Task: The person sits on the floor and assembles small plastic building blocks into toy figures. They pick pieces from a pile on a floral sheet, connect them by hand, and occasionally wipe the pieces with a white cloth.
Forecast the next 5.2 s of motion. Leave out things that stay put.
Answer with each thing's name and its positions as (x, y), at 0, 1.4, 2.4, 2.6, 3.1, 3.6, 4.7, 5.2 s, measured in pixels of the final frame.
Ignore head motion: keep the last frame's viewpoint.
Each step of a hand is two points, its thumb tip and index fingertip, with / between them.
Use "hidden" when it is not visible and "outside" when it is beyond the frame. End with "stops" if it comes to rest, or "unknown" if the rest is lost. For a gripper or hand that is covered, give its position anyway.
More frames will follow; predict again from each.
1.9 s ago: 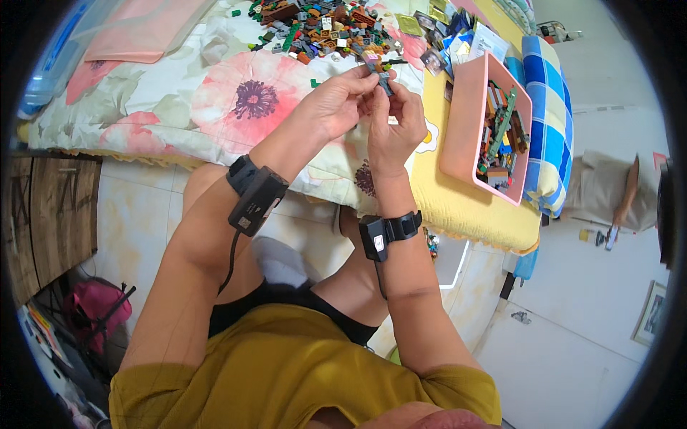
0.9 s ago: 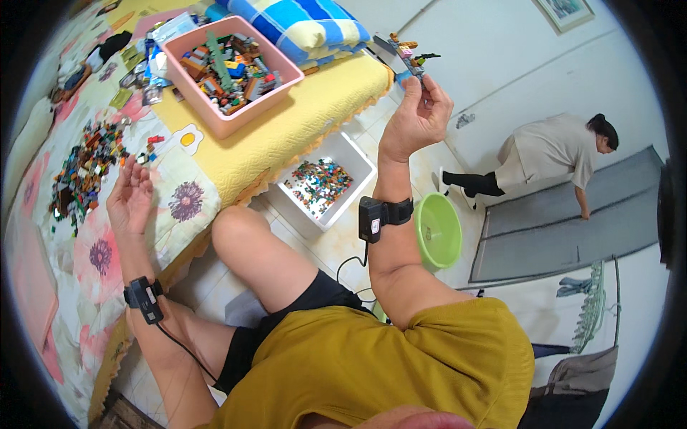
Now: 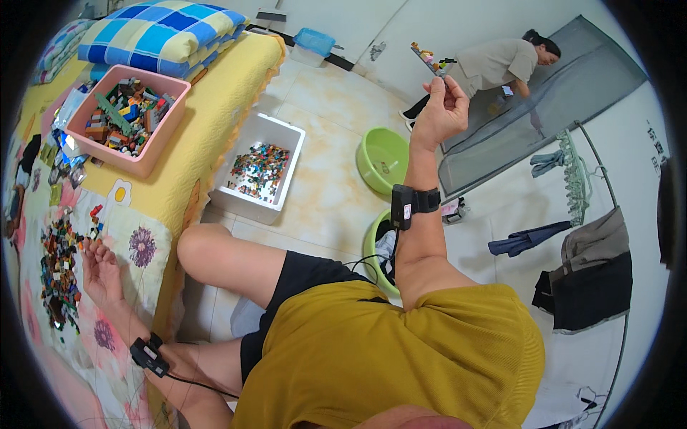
gray block strip assembly with colorful pieces: (429, 61) (71, 193) hidden hidden hidden hidden (71, 208) (82, 199)
left hand: (83, 255)/(86, 239) (113, 263)/(117, 268) (98, 287)/(97, 289) (85, 283)/(87, 283) (82, 340)/(77, 335) (86, 328)/(83, 330) (75, 297)/(73, 295) (87, 281)/(88, 280)
right hand: (439, 80)/(445, 79) (84, 195)/(82, 188) (79, 244)/(80, 242) (76, 242)/(76, 240) (74, 229)/(75, 227) (75, 235)/(76, 232) (72, 195)/(74, 199) (91, 201)/(92, 189)

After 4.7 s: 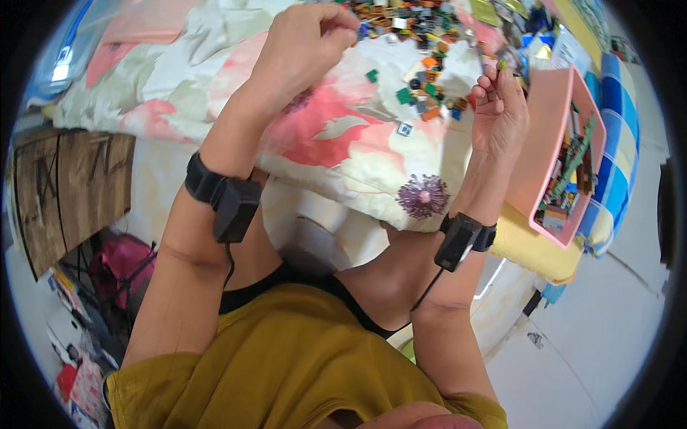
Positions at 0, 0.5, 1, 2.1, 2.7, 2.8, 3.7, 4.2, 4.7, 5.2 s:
gray block strip assembly with colorful pieces: (488, 59) (481, 64) (475, 60) (405, 41) (414, 44) (414, 44) (423, 55) (410, 45) (405, 58) (406, 63)
small lime piece with black stick: hidden hidden hidden (468, 60) (442, 55) (442, 56) (440, 63) (430, 52) (430, 58) (428, 58)
left hand: (352, 36)/(353, 27) (379, 67)/(377, 64) (396, 68)/(396, 67) (406, 36)/(417, 28) (417, 58)/(424, 50) (416, 59)/(423, 50) (416, 72)/(417, 56) (415, 60)/(418, 55) (404, 47)/(419, 52) (407, 52)/(418, 59)
right hand: (508, 72)/(500, 71) (479, 82)/(490, 83) (480, 83)/(485, 89) (467, 63)/(458, 64) (441, 58)/(442, 59) (439, 59)/(440, 58) (438, 65)/(431, 65) (442, 52)/(430, 59) (447, 58)/(449, 45) (440, 62)/(441, 56)

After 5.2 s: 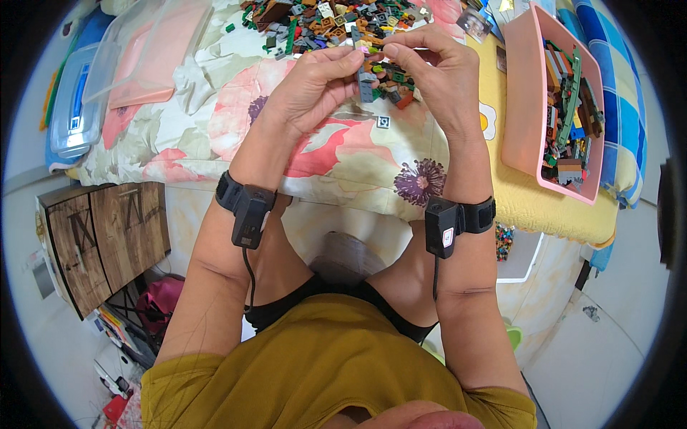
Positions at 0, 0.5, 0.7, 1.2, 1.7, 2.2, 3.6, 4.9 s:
gray block strip assembly with colorful pieces: (363, 61) (356, 56) (349, 52) (396, 35) (456, 42) (448, 41) stops
left hand: (357, 51)/(374, 54) (341, 40)/(365, 41) (333, 39)/(354, 40) (341, 44)/(355, 42) (281, 32)/(282, 27) (312, 59)/(310, 53) (298, 45)/(299, 41) unknown
right hand: (390, 49)/(390, 43) (410, 28)/(407, 26) (400, 36)/(397, 31) (427, 37)/(425, 30) (478, 47)/(484, 42) (374, 63)/(361, 46) (351, 27)/(365, 21) (356, 59)/(370, 52)

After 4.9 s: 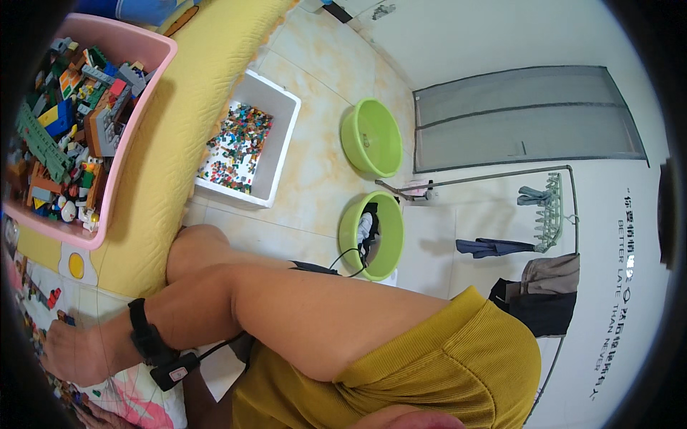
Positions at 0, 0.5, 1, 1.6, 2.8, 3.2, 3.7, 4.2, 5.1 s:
gray block strip assembly with colorful pieces: hidden hidden hidden hidden hidden hidden (34, 284) (64, 373) (65, 384)
long green building plate: hidden hidden hidden (97, 425) (83, 408) (81, 398) (94, 420) hidden hidden
small lime and ochre block piece: hidden hidden hidden (54, 360) (63, 378) (48, 352) hidden hidden (69, 385)
right hand: (73, 368)/(62, 354) (69, 367)/(60, 353) (59, 352)/(52, 343) (54, 359)/(48, 349) (64, 376)/(59, 376) (49, 345)/(48, 345) (37, 281)/(34, 273) unknown

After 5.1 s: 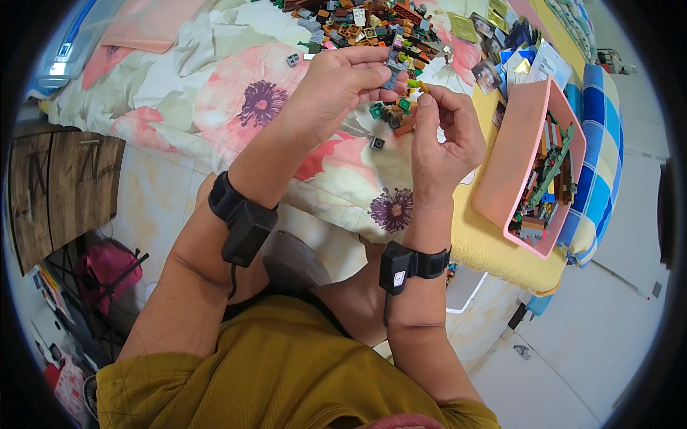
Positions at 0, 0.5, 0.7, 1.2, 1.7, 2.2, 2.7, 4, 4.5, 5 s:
gray block strip assembly with colorful pieces: (395, 62) (402, 65) (407, 61) (416, 72) (414, 73) (411, 60) (423, 62) (296, 16) (269, 16) (266, 24)
small lime and ochre block piece: (416, 85) (404, 85) (402, 87) (399, 85) (396, 82) (393, 80) (410, 79) hidden hidden hidden
left hand: (389, 67)/(387, 55) (392, 75)/(390, 60) (395, 76)/(390, 62) (399, 85)/(398, 66) (385, 86)/(394, 69) (383, 80)/(393, 62) (398, 77)/(402, 66) (278, 15)/(289, 5) (231, 26)/(244, 16) (229, 33)/(245, 22)
right hand: (424, 98)/(428, 93) (415, 96)/(415, 86) (412, 99)/(413, 87) (409, 99)/(411, 93) (402, 97)/(407, 91) (396, 87)/(402, 83) (409, 87)/(415, 84) (495, 110)/(492, 108) (355, 82)/(351, 55) (315, 61)/(313, 55)

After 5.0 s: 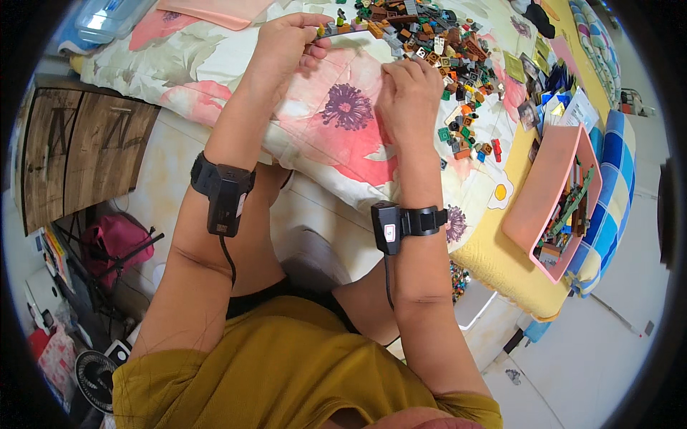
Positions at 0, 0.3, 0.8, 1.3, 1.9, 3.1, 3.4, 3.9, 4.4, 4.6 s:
gray block strip assembly with colorful pieces: (349, 29) (357, 38) (353, 64) (353, 63) (369, 56) (479, 84) (481, 84) (480, 79) (480, 82) (481, 86)
tiny dark green block: hidden hidden hidden hidden hidden (508, 121) (497, 107) stops
left hand: (315, 28)/(330, 21) (324, 35)/(340, 29) (311, 50)/(319, 50) (321, 68)/(326, 50) (339, 61)/(336, 53) (479, 84)/(486, 73) (481, 84)/(488, 72) (478, 78)/(485, 67) (478, 81)/(485, 69) (481, 85)/(487, 71)
right hand: (390, 75)/(388, 70) (428, 94)/(425, 92) (429, 98)/(427, 95) (429, 85)/(432, 83) (451, 83)/(448, 78) (518, 124)/(514, 115) (509, 113)/(506, 106) (508, 117)/(507, 112) (502, 118)/(503, 115) (504, 115)/(506, 109)

